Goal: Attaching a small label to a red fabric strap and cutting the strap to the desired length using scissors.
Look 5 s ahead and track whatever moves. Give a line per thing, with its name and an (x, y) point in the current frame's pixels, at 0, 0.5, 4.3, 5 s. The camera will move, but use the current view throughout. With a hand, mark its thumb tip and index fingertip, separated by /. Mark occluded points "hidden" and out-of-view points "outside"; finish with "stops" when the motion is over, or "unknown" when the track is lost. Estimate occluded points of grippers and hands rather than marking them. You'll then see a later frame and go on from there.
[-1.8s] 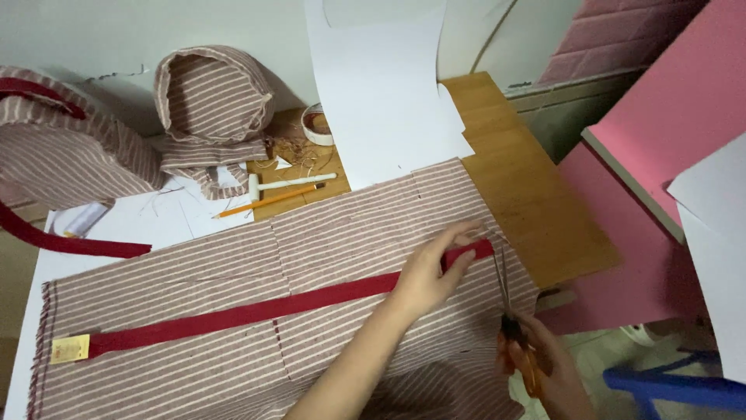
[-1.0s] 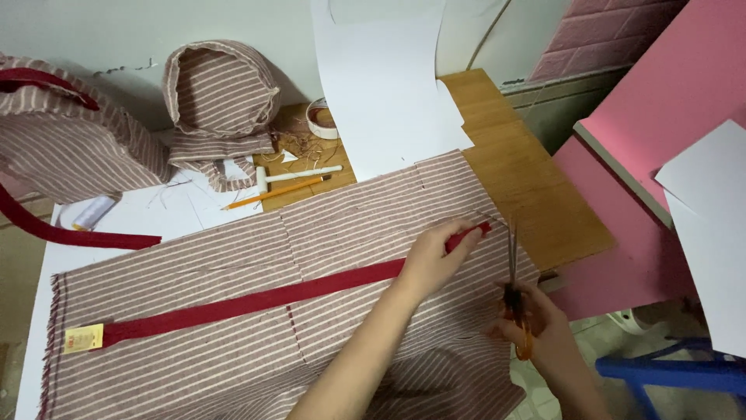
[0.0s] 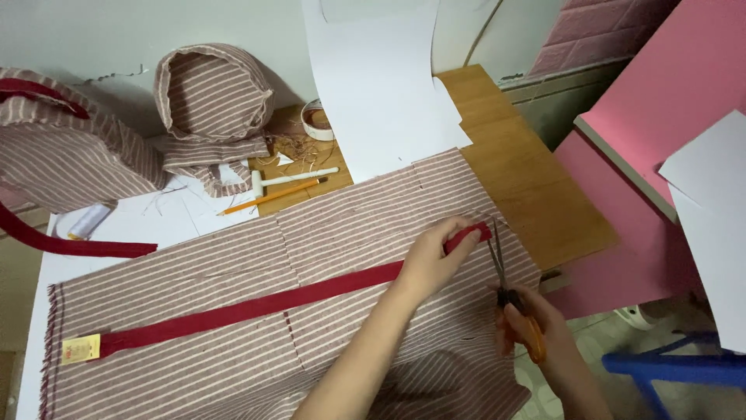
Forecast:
red zipper strap with yellow label: (283, 300) (281, 302) (325, 281) (326, 283)
left hand: (475, 233)/(481, 232) (482, 242)/(488, 242) (476, 232)/(482, 226) (478, 226)/(488, 218)

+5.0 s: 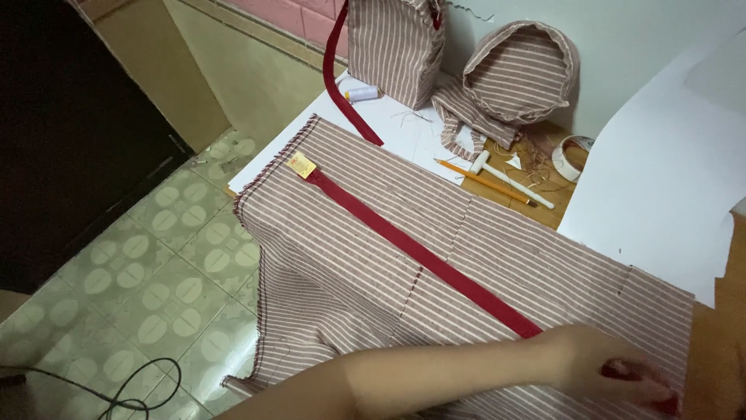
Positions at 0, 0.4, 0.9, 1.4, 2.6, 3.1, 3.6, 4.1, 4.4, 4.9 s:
red zipper strap with yellow label: (460, 283) (443, 279) (443, 279) (395, 251) (396, 249) (399, 250) (401, 253) stops
left hand: (659, 392)/(671, 396) (545, 319)/(568, 291) (294, 197)/(287, 182) (300, 188)/(297, 180) (313, 169)/(303, 143) (313, 173)/(302, 146) (306, 166)/(293, 142) (310, 180)/(301, 139) (313, 187)/(290, 129) (314, 179)/(314, 153)

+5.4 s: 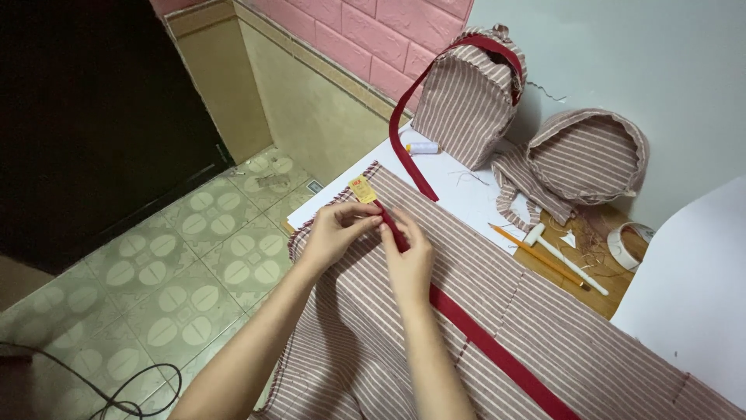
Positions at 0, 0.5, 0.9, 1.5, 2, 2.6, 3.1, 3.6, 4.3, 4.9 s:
left hand: (380, 220)/(380, 207) (381, 219)/(378, 211) (383, 219)/(379, 212) (376, 216)/(373, 206) (369, 208)/(362, 204) (380, 221)/(378, 206) (380, 222)/(377, 202) (379, 223)/(382, 209) (381, 220)/(379, 215) (378, 217)/(375, 216)
right hand: (384, 230)/(394, 213) (384, 226)/(388, 222) (384, 226)/(386, 223) (377, 233)/(379, 233) (373, 234)/(376, 234) (383, 229)/(385, 214) (381, 232)/(387, 208) (379, 225)/(384, 215) (384, 224)/(388, 221) (381, 226)/(384, 227)

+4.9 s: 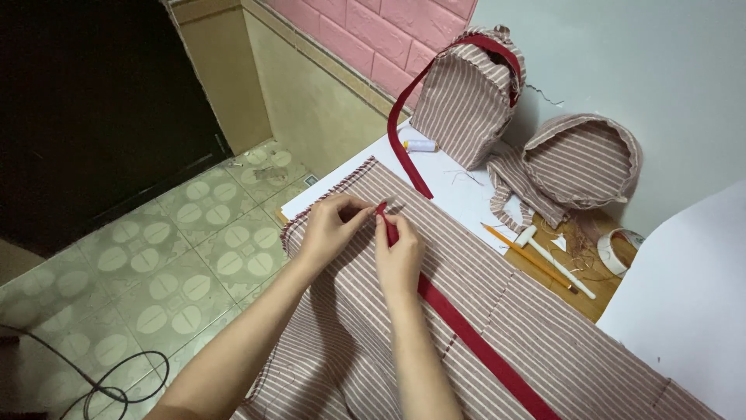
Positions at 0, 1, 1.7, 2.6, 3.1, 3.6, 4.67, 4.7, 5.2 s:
left hand: (373, 212)/(370, 211) (375, 211)/(373, 201) (380, 210)/(381, 210) (366, 202)/(367, 209) (359, 222)/(353, 169) (371, 227)/(371, 187) (376, 220)/(378, 201) stops
right hand: (375, 221)/(378, 222) (372, 221)/(382, 221) (369, 228)/(376, 228) (368, 232)/(374, 238) (363, 221)/(370, 224) (373, 218)/(377, 219) (377, 223)/(391, 210) stops

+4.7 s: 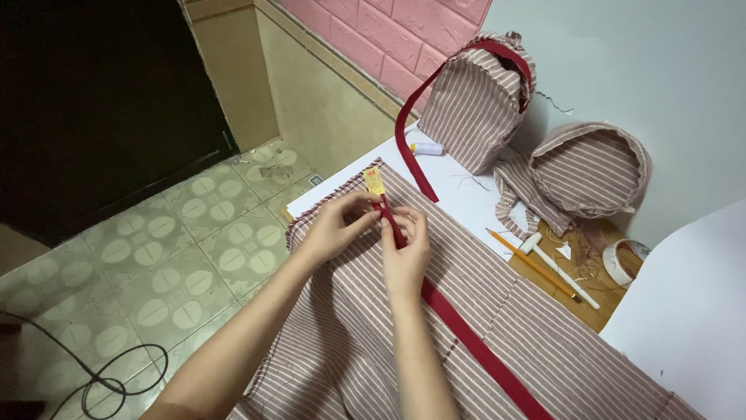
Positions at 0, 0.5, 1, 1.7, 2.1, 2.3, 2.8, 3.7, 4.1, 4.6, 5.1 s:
red zipper strap with yellow label: (455, 322) (455, 322) (455, 321) (455, 319) (454, 317) (454, 319) (455, 318) (453, 313) (456, 318) (499, 360) (500, 361)
left hand: (381, 220)/(384, 202) (379, 217)/(386, 202) (373, 218)/(376, 206) (363, 213)/(362, 209) (363, 215)/(360, 211) (367, 214)/(365, 208) (379, 219)/(374, 210) (376, 201)/(373, 210) (389, 202)/(385, 212) (401, 209)/(395, 217) (408, 226)/(401, 222)
right hand: (383, 224)/(397, 212) (381, 226)/(395, 212) (380, 223)/(382, 223) (370, 228)/(372, 231) (367, 230)/(368, 233) (371, 225)/(377, 222) (383, 219)/(384, 212) (371, 219)/(384, 223) (384, 222)/(390, 221) (388, 226)/(393, 226) (387, 232)/(391, 235)

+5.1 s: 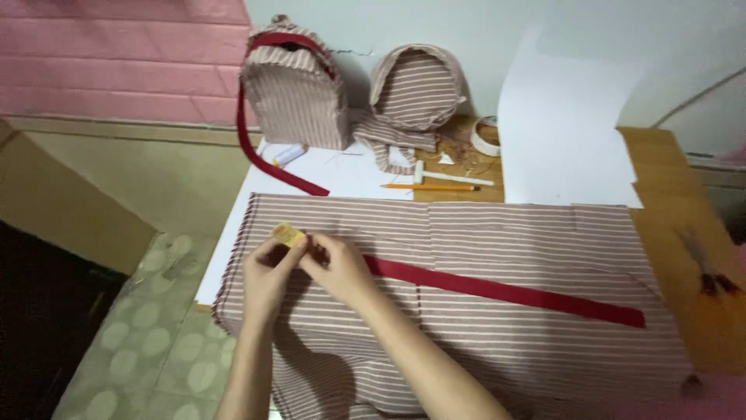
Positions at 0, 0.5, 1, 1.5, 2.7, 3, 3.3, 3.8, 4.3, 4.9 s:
red zipper strap with yellow label: (455, 282) (449, 283) (451, 285) (450, 285) (442, 272) (442, 274) stops
left hand: (312, 238)/(305, 238) (300, 234)/(300, 235) (300, 236)/(297, 235) (293, 231)/(295, 240) (271, 227)/(277, 231) (273, 230)/(275, 217) (294, 247)/(245, 212) (308, 246)/(303, 223) stops
right hand: (300, 254)/(305, 254) (298, 253)/(299, 258) (300, 256)/(303, 266) (305, 255)/(308, 267) (309, 252)/(316, 260) (307, 249)/(311, 253) (309, 248)/(306, 246) stops

